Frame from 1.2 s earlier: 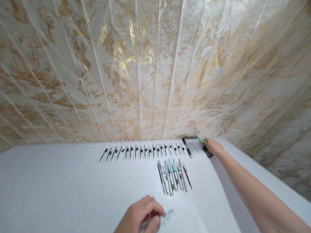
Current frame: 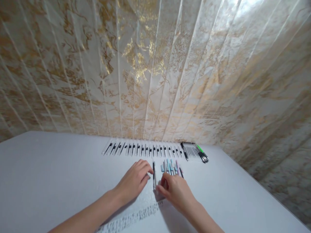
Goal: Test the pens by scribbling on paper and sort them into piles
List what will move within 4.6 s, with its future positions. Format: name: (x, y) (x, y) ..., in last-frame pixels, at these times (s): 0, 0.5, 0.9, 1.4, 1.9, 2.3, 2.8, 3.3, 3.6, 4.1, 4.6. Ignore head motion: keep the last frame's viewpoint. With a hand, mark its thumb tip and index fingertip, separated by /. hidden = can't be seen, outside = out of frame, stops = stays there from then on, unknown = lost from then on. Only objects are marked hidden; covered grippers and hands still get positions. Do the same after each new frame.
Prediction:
white pen with pale blue end: (155, 178) (160, 172) (175, 173) (177, 176) (175, 175) (173, 179) (181, 177) (167, 181) stops
black ink refill: (154, 175) (151, 172) (149, 172) (145, 175) (146, 177) (149, 179) hidden hidden hidden hidden hidden
left hand: (147, 176)/(153, 177) (150, 180)/(148, 177) (137, 175)/(140, 178) (132, 177)/(130, 183) (134, 178)/(132, 184) (143, 176)/(141, 183) (161, 182)/(163, 182) (157, 170)/(158, 170) (157, 167)/(156, 169) (159, 169)/(158, 173) (160, 173)/(158, 174)
right hand: (161, 185)/(162, 186) (169, 183)/(169, 188) (172, 184)/(174, 184) (178, 169)/(177, 174) (178, 169)/(177, 175) (173, 177)/(167, 176) (185, 178)/(182, 174) (174, 184)/(173, 187) (174, 184)/(174, 187) (174, 185)/(174, 189) (176, 181)/(172, 189)

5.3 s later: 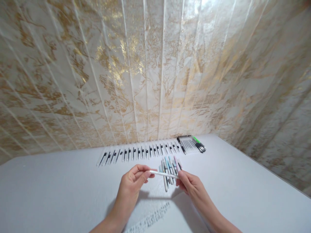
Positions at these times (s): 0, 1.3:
white pen with pale blue end: (165, 174) (194, 186)
left hand: (152, 170)/(150, 172) (159, 174)/(164, 165)
right hand: (178, 171)/(176, 184) (176, 188)/(177, 190)

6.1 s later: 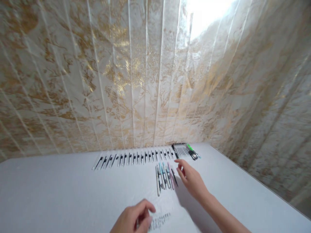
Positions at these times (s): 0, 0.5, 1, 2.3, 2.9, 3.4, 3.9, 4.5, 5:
white pen with gray end: (157, 181) (158, 180) (144, 202) (182, 174) (173, 180) (173, 180) (173, 180) (181, 160) (174, 165)
black ink refill: (159, 182) (159, 182) (159, 182) (142, 186) (146, 194) (146, 194) (146, 194) hidden hidden
left hand: (153, 216)/(156, 217) (158, 179)/(162, 166) (138, 192)/(141, 195) (128, 195)/(129, 199) (131, 201)/(131, 204) (131, 200)/(131, 204) (130, 200)/(130, 205) (158, 183)/(160, 181) (163, 190)/(163, 188)
right hand: (179, 167)/(175, 161) (178, 174)/(175, 172) (170, 186)/(166, 187) (175, 171)/(173, 174) (170, 175)/(170, 181) (171, 175)/(171, 181) (170, 177)/(170, 183) (187, 165)/(187, 162) (178, 172)/(175, 168)

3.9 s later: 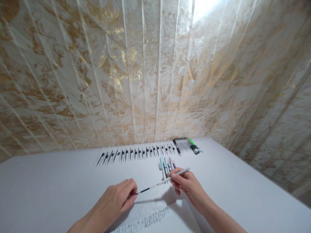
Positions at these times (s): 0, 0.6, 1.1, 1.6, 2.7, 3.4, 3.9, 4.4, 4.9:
white pen with gray end: (174, 176) (183, 156) (175, 161) (170, 167) (163, 179) (165, 175) (177, 170) (183, 177) (188, 183)
left hand: (132, 195)/(132, 200) (159, 179)/(161, 176) (164, 185)/(164, 183) (153, 176)/(157, 177) (153, 174)/(149, 176) (153, 174)/(150, 177) (162, 177)/(161, 179) (157, 170)/(161, 169) (160, 171)/(161, 169)
right hand: (171, 173)/(171, 178) (189, 160)/(188, 158) (179, 167)/(176, 163) (173, 170)/(174, 171) (170, 174)/(168, 183) (174, 167)/(175, 180) (176, 162)/(175, 171) unknown

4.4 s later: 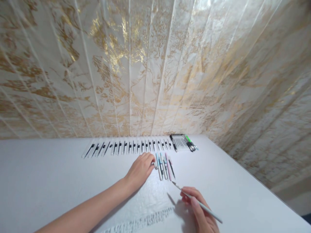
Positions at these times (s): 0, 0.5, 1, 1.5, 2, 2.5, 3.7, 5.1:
white pen with gray end: (182, 177) (187, 184) (193, 184) (191, 191) (185, 193) (185, 193) (186, 193) (157, 201)
sheet of paper with scribbles: (151, 223) (151, 223) (157, 221) (146, 211) (143, 209) stops
left hand: (153, 167)/(157, 166) (156, 168)/(158, 166) (143, 221)/(150, 221) (141, 202)/(141, 207) (141, 211)/(145, 206) (144, 203)/(154, 195) (145, 195)/(150, 190) (157, 222)/(154, 201)

